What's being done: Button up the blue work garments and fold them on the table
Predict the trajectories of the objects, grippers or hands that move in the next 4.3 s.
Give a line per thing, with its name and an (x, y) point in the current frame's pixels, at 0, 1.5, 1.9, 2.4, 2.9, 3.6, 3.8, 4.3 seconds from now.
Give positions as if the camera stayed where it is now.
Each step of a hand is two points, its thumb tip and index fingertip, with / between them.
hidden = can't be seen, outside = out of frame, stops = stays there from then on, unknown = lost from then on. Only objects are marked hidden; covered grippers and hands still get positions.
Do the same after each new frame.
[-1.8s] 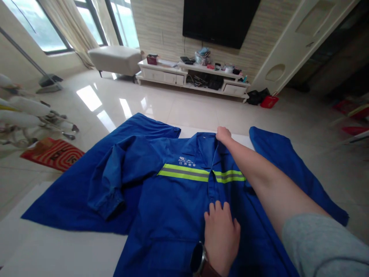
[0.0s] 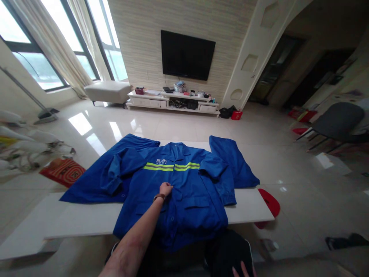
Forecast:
left hand: (173, 188)/(173, 187) (172, 240)/(177, 214) (148, 229)/(150, 219) (137, 236)/(135, 233) (139, 234)/(136, 232) stops

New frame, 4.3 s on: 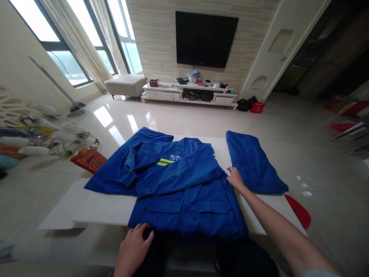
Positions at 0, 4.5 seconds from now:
left hand: (150, 229)/(149, 225) (142, 227)/(130, 232)
right hand: (229, 177)/(227, 170) (253, 243)/(252, 250)

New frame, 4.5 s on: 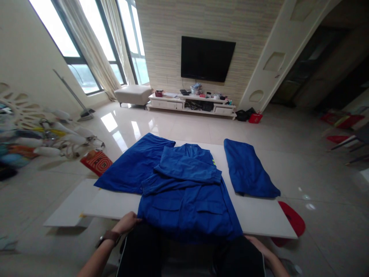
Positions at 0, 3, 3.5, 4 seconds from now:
blue long-sleeved work jacket: (186, 191) (184, 210) (232, 167) hidden
left hand: (145, 221)/(134, 225) (129, 197)/(131, 188) (180, 128)/(179, 126) (198, 148)/(196, 148)
right hand: (244, 237)/(243, 245) (243, 220)/(239, 214) (288, 196)/(285, 194) unknown

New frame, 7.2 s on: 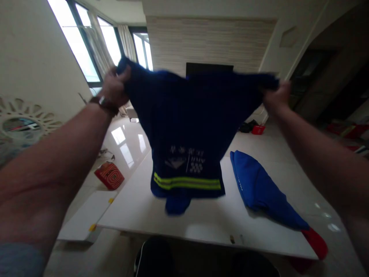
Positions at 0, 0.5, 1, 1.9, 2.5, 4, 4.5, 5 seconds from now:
blue short-sleeved work shirt: hidden (197, 130) (193, 186) (196, 178) (196, 185) stops

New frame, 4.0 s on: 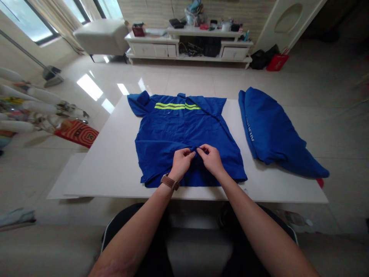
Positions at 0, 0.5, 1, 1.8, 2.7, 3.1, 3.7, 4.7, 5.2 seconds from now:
left hand: (197, 152)/(191, 159) (198, 153)/(193, 159) (198, 153)/(193, 158) (196, 153)/(193, 157) (197, 153)/(193, 153) (197, 153)/(192, 153) (197, 156)/(199, 156) (143, 173)/(147, 170) (174, 175)/(175, 172)
right hand: (198, 148)/(198, 153) (199, 149)/(199, 154) (199, 149)/(199, 154) (198, 150)/(199, 154) (197, 149)/(200, 152) (198, 148)/(202, 153) (199, 149)/(200, 152) (195, 172)/(193, 167) (195, 176)/(193, 170)

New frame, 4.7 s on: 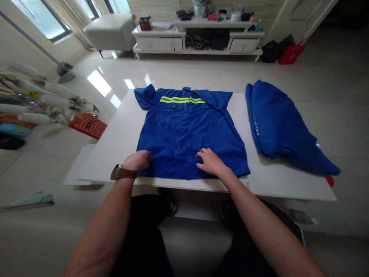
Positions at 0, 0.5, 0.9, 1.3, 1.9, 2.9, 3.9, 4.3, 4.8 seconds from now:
left hand: (148, 163)/(152, 160) (177, 166)/(178, 163) (176, 165)/(177, 165) (177, 166)/(176, 166) (190, 167)/(183, 164) (182, 161)/(186, 162) (188, 159)/(189, 159) (188, 157)/(189, 157) (184, 159)/(181, 161)
right hand: (197, 163)/(195, 159) (197, 167)/(196, 162) (188, 164)/(191, 162) (197, 158)/(191, 153) (190, 161)/(189, 162) (189, 158)/(188, 158) (193, 155)/(193, 155) (192, 153)/(192, 155) (189, 161)/(194, 165)

